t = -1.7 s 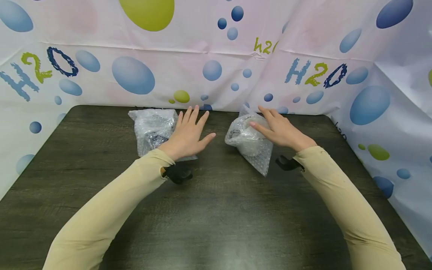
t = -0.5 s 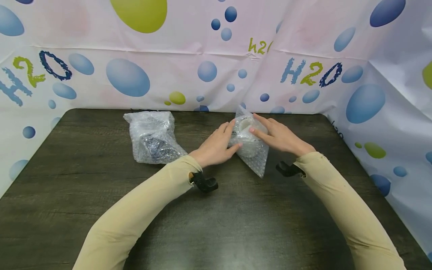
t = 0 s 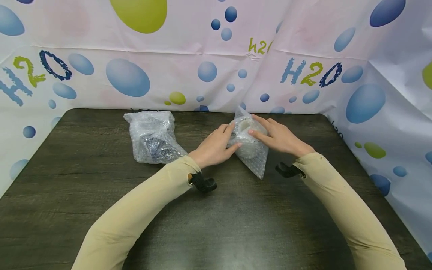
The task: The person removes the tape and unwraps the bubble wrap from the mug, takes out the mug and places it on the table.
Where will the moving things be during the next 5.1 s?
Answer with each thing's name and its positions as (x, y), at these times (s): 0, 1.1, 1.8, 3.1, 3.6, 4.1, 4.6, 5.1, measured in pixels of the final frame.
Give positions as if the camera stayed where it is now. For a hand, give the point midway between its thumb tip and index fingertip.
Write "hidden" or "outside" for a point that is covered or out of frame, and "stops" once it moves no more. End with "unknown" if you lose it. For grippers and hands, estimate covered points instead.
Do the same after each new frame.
white mug with black rim and handle: (247, 137) (247, 140) (245, 144) (247, 146) (246, 146) (248, 145) stops
clear bubble wrap sheet: (251, 146) (250, 150) (250, 155) stops
left hand: (238, 133) (236, 139) (234, 146) (243, 147) stops
right hand: (251, 124) (249, 128) (249, 134) (252, 144) (258, 142) (259, 140) (262, 136) (267, 132)

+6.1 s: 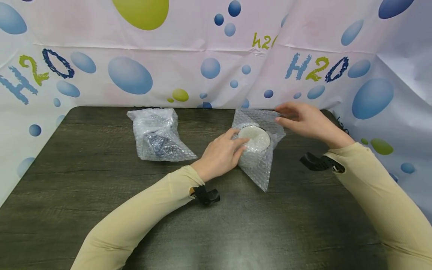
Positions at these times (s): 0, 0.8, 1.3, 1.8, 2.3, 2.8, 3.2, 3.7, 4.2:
right hand: (275, 115) (268, 139) (265, 141) (272, 142) (282, 141) (290, 144) (292, 150) (277, 137) (260, 154)

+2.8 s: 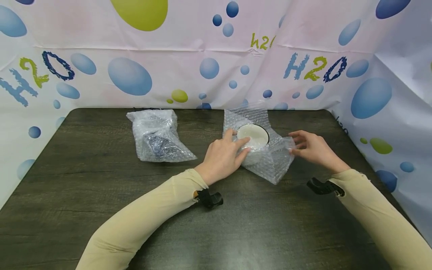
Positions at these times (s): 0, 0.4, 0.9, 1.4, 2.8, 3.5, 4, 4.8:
white mug with black rim and handle: (253, 143) (253, 142) (252, 142) (252, 141) (261, 142) (269, 136) stops
clear bubble wrap sheet: (263, 151) (264, 151) (263, 150) (260, 151) (255, 141) (257, 140) stops
left hand: (250, 143) (251, 143) (246, 141) (244, 142) (260, 153) (272, 155) (272, 156) (246, 147)
right hand: (289, 143) (291, 150) (276, 136) (259, 154) (298, 164) (313, 158) (316, 157) (284, 137)

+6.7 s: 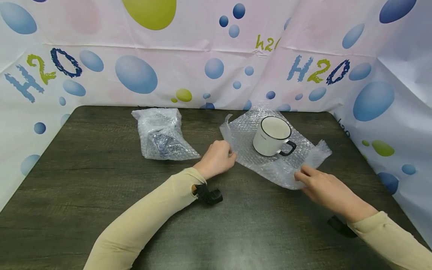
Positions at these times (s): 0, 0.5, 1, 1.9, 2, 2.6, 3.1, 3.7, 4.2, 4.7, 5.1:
white mug with black rim and handle: (273, 136) (273, 136) (273, 136) (273, 136) (273, 136) (281, 136) (291, 138) (297, 138) (292, 126) (275, 122) (260, 119)
clear bubble wrap sheet: (272, 152) (275, 157) (275, 159) (274, 158) (274, 159) (278, 161) (286, 163) (292, 166) (280, 160) stops
left hand: (230, 157) (238, 165) (234, 155) (226, 153) (226, 153) (220, 153) (216, 154) (207, 150) (198, 144) (189, 142) (184, 140)
right hand: (300, 188) (301, 194) (315, 152) (291, 138) (292, 138) (299, 140) (310, 142) (315, 142) (311, 131) (294, 126) (280, 123)

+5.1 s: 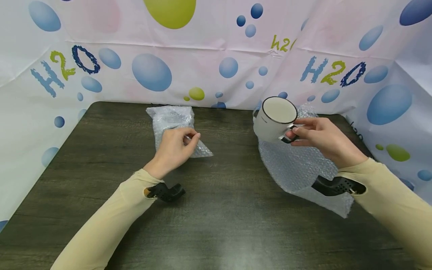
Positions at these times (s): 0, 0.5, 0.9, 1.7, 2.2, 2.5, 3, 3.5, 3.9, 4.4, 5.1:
white mug with black rim and handle: (275, 119) (255, 122) (247, 124) (250, 131) stops
left hand: (199, 137) (192, 133) (190, 133) (188, 135) (187, 135) (187, 133) (184, 131) (171, 128) (166, 127) (170, 123) (179, 118)
right hand: (294, 124) (272, 127) (263, 128) (264, 134) (263, 135) (264, 135) (262, 134) (252, 123) (229, 127) (207, 135) (193, 139)

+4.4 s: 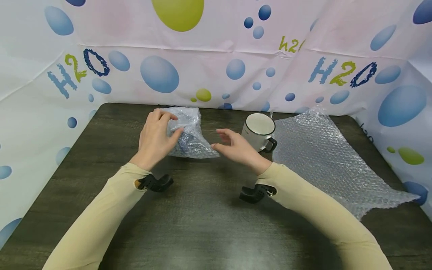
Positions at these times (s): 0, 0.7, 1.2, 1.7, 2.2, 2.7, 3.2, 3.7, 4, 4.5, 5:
bubble wrap around dark blue mug: (186, 133) (185, 133) (185, 133) (187, 133) (186, 134) (184, 131) (184, 129) (183, 130) (181, 129) (179, 129) (177, 130)
left hand: (178, 125) (187, 120) (191, 121) (192, 121) (192, 116) (184, 101) (175, 101) (164, 99) (159, 108) (144, 117) (138, 122)
right hand: (213, 137) (200, 141) (201, 137) (201, 140) (201, 145) (201, 145) (202, 146) (202, 143) (202, 140) (198, 133) (203, 129)

